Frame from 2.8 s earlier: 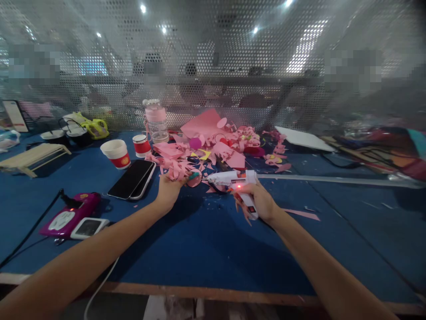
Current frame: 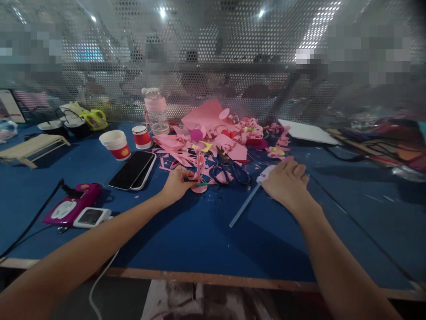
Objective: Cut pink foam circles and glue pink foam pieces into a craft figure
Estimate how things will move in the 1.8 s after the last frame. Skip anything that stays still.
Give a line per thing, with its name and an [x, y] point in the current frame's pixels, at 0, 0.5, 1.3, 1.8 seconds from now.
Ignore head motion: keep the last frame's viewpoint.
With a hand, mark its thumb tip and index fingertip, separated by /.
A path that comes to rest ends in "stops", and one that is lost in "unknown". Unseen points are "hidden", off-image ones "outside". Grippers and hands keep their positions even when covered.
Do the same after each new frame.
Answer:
white hot glue gun: [268, 173] [274, 183] stops
right hand: [268, 177]/[280, 167] [211, 188]/[221, 194] [211, 186]/[219, 191] [211, 185]/[217, 189]

